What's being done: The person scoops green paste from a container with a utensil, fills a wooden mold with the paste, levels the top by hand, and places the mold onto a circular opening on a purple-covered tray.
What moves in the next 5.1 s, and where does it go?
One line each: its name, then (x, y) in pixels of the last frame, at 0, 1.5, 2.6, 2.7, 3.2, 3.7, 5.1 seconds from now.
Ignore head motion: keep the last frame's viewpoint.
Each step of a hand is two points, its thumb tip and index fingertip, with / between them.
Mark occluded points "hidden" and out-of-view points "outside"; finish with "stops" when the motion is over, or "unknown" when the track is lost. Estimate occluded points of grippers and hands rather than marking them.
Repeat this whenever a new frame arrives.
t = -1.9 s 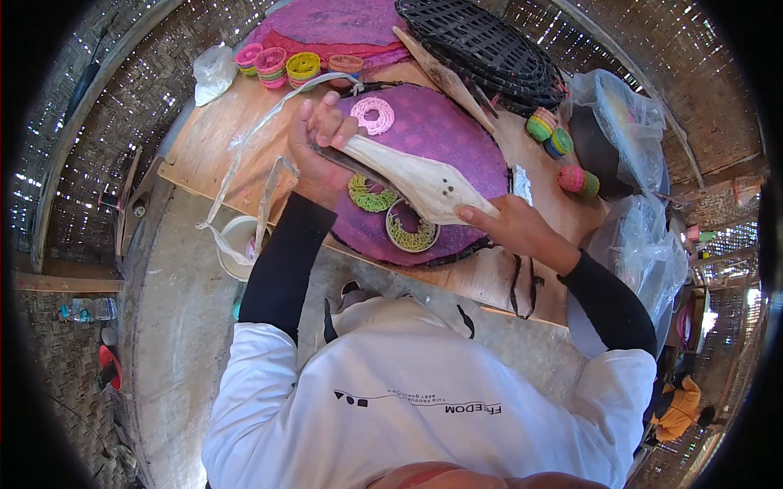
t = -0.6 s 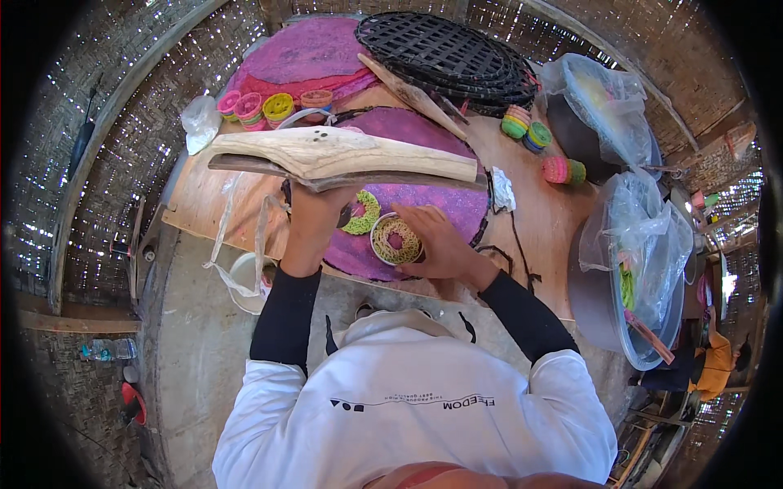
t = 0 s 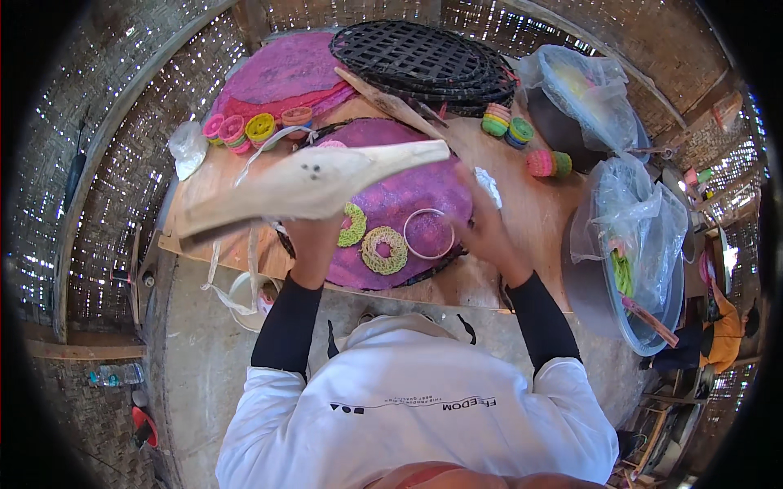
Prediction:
light wooden press plunger: (316, 180) (523, 92) (563, 132) (572, 136) (580, 136) (537, 147) (478, 86)
dark wooden press mold with barrel: (288, 220) (392, 106) (530, 191) (543, 192) (554, 186) (501, 205) (485, 142)
long wooden spatula with pink band: (646, 319) (646, 319) (629, 303) (631, 312) (633, 294) (649, 294) (625, 259)
clear plastic sheet: (634, 226) (652, 233) (634, 217) stops
left hand: (340, 186)/(316, 163) (414, 108)/(386, 62) (547, 158)/(542, 126) (559, 159)/(553, 124) (569, 165)/(561, 134) (513, 163)/(511, 133) (503, 145)/(505, 122)
right hand: (443, 219)/(463, 166) (612, 239)/(619, 224) (618, 311)/(617, 307) (622, 317)/(621, 313) (624, 302)/(624, 302) (655, 300)/(650, 307) (569, 229)/(572, 213)

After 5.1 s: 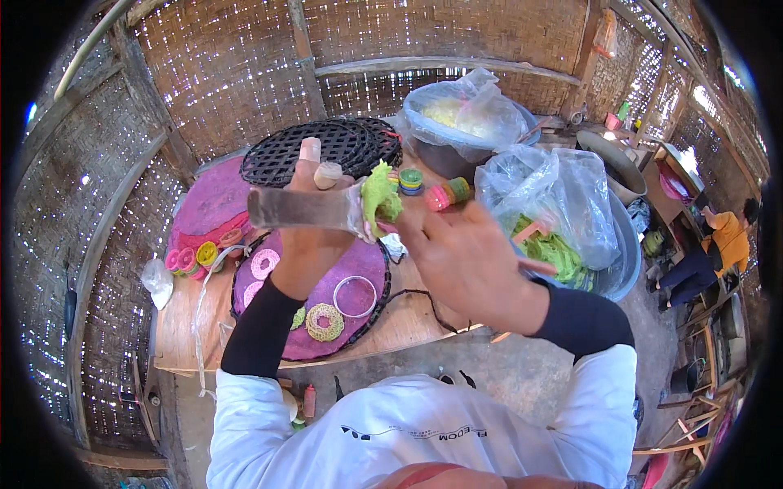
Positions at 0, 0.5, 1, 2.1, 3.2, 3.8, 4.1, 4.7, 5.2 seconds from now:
light wooden press plunger: (321, 171) (293, 171) (277, 171) (348, 174) (398, 252) (379, 293) (373, 289) (432, 222) (438, 228)
dark wooden press mold with barrel: (343, 209) (316, 207) (298, 199) (240, 193) (310, 306) (352, 322) (335, 315) (386, 239) (400, 243)
round woven tray with purple cover: (313, 291) (313, 291) (313, 291) (313, 291) (313, 291) (313, 291) (313, 291) (310, 288) (303, 312)
long wooden spatula with pink band: (459, 238) (455, 203) (427, 214) (598, 270) (576, 286) stops
left hand: (359, 204)/(350, 188) (335, 185)/(318, 161) (320, 182)/(302, 171) (260, 191)/(253, 166) (338, 320)/(315, 293) (379, 346)/(367, 330) (361, 338)/(345, 316) (277, 350)/(258, 354) (236, 355)/(229, 351)
right hand: (417, 242)/(412, 229) (468, 215)/(462, 198) (455, 232)/(450, 220) (585, 266)/(597, 268) (386, 288)/(395, 212) (382, 337)/(381, 270) (394, 339)/(380, 326) (439, 273)/(394, 263) (446, 277)/(411, 265)

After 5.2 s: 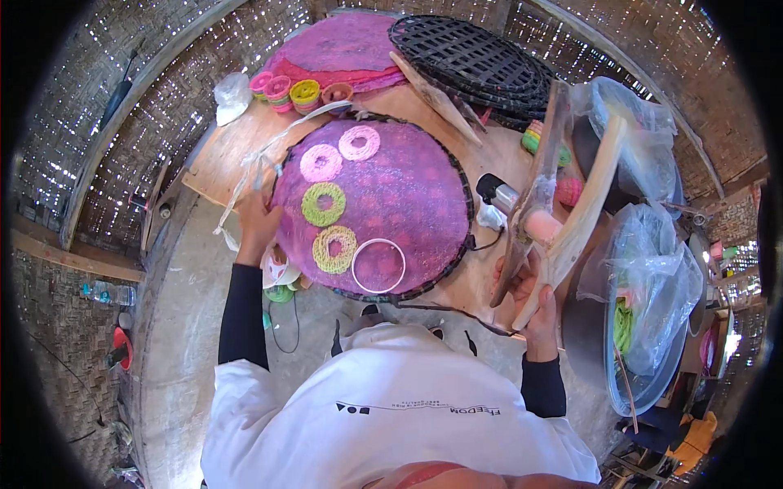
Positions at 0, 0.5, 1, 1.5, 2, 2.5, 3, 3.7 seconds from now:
light wooden press plunger: (573, 235) (450, 216) (402, 226) (391, 228) (413, 225) (372, 233) (419, 200) (319, 157)
dark wooden press mold with barrel: (529, 218) (391, 213) (360, 245) (359, 243) (383, 241) (351, 251) (378, 211) (317, 198)
left hand: (276, 209)/(270, 201) (236, 111)/(268, 79) (252, 147)/(308, 122) (267, 151)/(299, 137) (293, 159)/(329, 144) (260, 165)/(296, 144) (389, 233)/(392, 173) (350, 202)/(334, 168)
right hand: (550, 290)/(519, 244) (473, 281)/(447, 252) (456, 245)/(430, 270) (436, 243)/(425, 277) (454, 237)/(464, 274) (407, 248)/(425, 276) (452, 232)/(438, 255) (383, 286)/(383, 223)

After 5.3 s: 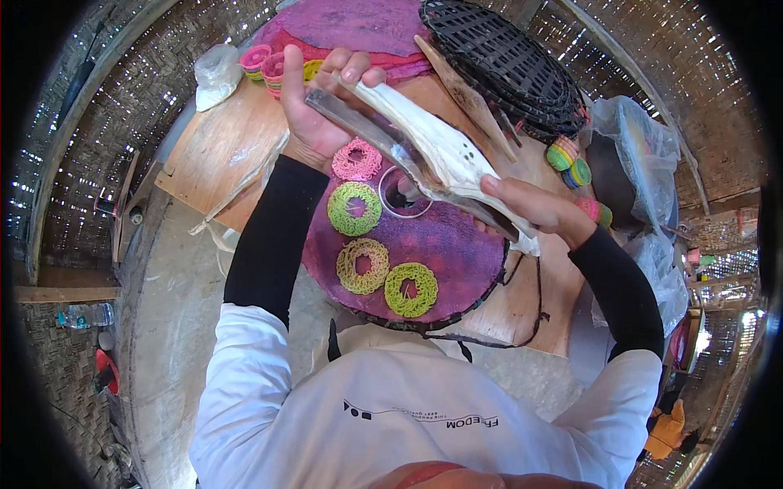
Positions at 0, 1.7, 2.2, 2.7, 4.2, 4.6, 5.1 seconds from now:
light wooden press plunger: (450, 156) (436, 152) (370, 111) (290, 139) (570, 252) (662, 411) (619, 280)
dark wooden press mold with barrel: (423, 177) (408, 167) (339, 145) (285, 175) (473, 271) (479, 261) (565, 361)
white plastic ring: (405, 191) (405, 191) (405, 191) (404, 189) (464, 255) stops
left hand: (280, 48)/(333, 66) (302, 84)/(323, 100) (401, 157)/(389, 112) (328, 164)/(314, 144) (531, 239)/(545, 216) (449, 294)/(485, 264) (589, 340)/(618, 322)
right hand: (481, 175)/(470, 216) (466, 176)/(502, 197) (447, 201)/(436, 167) (400, 217)/(419, 161) (662, 128)/(625, 111) (658, 391)/(694, 375) (643, 292)/(633, 284)

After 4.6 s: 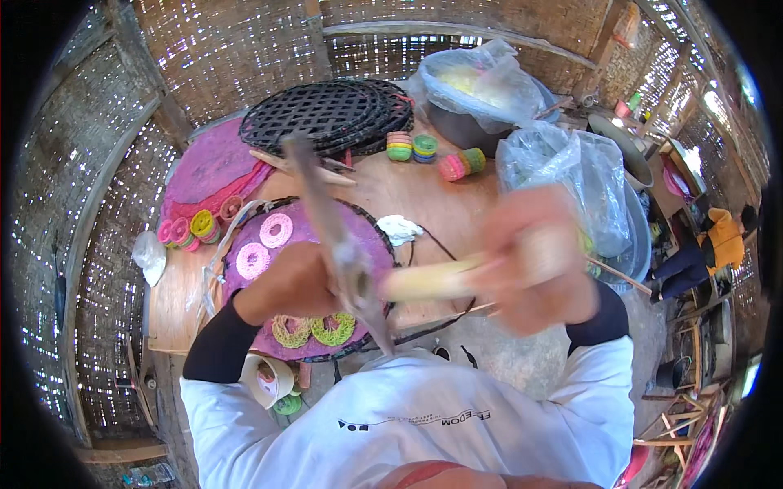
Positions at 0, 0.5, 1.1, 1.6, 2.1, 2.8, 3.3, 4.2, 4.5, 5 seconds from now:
light wooden press plunger: (520, 263) (427, 199) (391, 179) (430, 173) (430, 168) (413, 144) (385, 121) (292, 137) (281, 135) (303, 124)
dark wooden press mold with barrel: (350, 271) (353, 293) (381, 280) (431, 260) (430, 252) (435, 207) (392, 166) (338, 176) (319, 173) (343, 154)
long wooden spatula with pink band: (615, 274) (615, 274) (622, 245) (604, 241) (603, 249) (643, 218) (581, 168) (391, 189) (456, 204) (483, 239)
left hand: (345, 308)/(357, 270) (422, 265)/(397, 233) (378, 208)/(368, 195) (418, 204)/(409, 188) (421, 204)/(404, 180) (439, 188)/(436, 166) (437, 168)/(427, 144) (338, 142)/(315, 137) (344, 163)/(309, 138) (355, 146)/(331, 125)
right hand: (490, 250)/(501, 194) (520, 181)/(500, 184) (605, 251)/(606, 248) (587, 254)/(590, 255) (593, 262)/(592, 260) (653, 226)/(655, 221) (591, 190)/(579, 159) (409, 250)/(405, 190) (466, 248)/(459, 210) (497, 260)/(489, 234)

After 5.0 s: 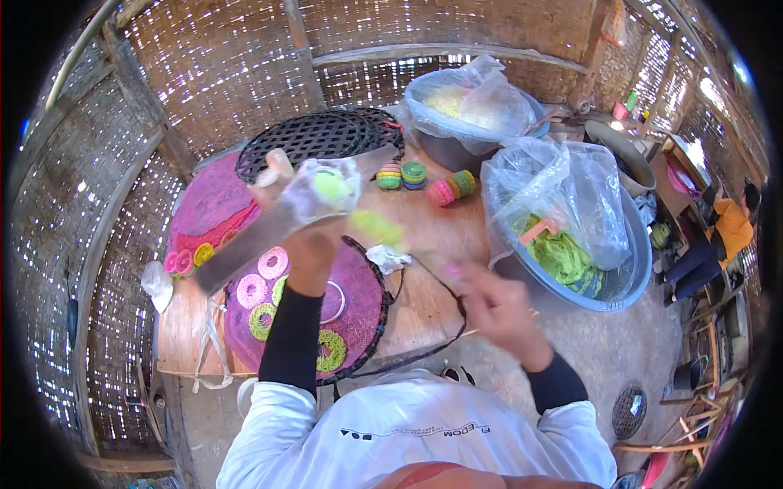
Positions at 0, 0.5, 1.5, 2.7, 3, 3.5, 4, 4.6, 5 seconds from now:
light wooden press plunger: (276, 171) (339, 239) (353, 246) (313, 255) (307, 266) (324, 266) (299, 270) (299, 236) (216, 241)
dark wooden press mold with barrel: (316, 196) (218, 225) (276, 297) (289, 279) (291, 286) (312, 289) (290, 292) (284, 264) (226, 270)
long wooden spatula with pink band: (447, 269) (596, 278) (574, 293) stops
left hand: (326, 187)/(302, 170) (237, 223)/(251, 164) (313, 314)/(292, 289) (204, 235)/(230, 208) (219, 241)/(233, 236) (240, 248)/(254, 243) (219, 243)/(230, 234) (317, 287)/(307, 237) (256, 268)/(241, 252)
right hand: (470, 286)/(460, 262) (576, 269)/(591, 265) (344, 287)/(358, 201) (358, 250)/(360, 286) (340, 266)/(353, 294) (349, 259)/(367, 288) (331, 274)/(365, 297) (337, 246)/(342, 269) (343, 324)/(313, 276)

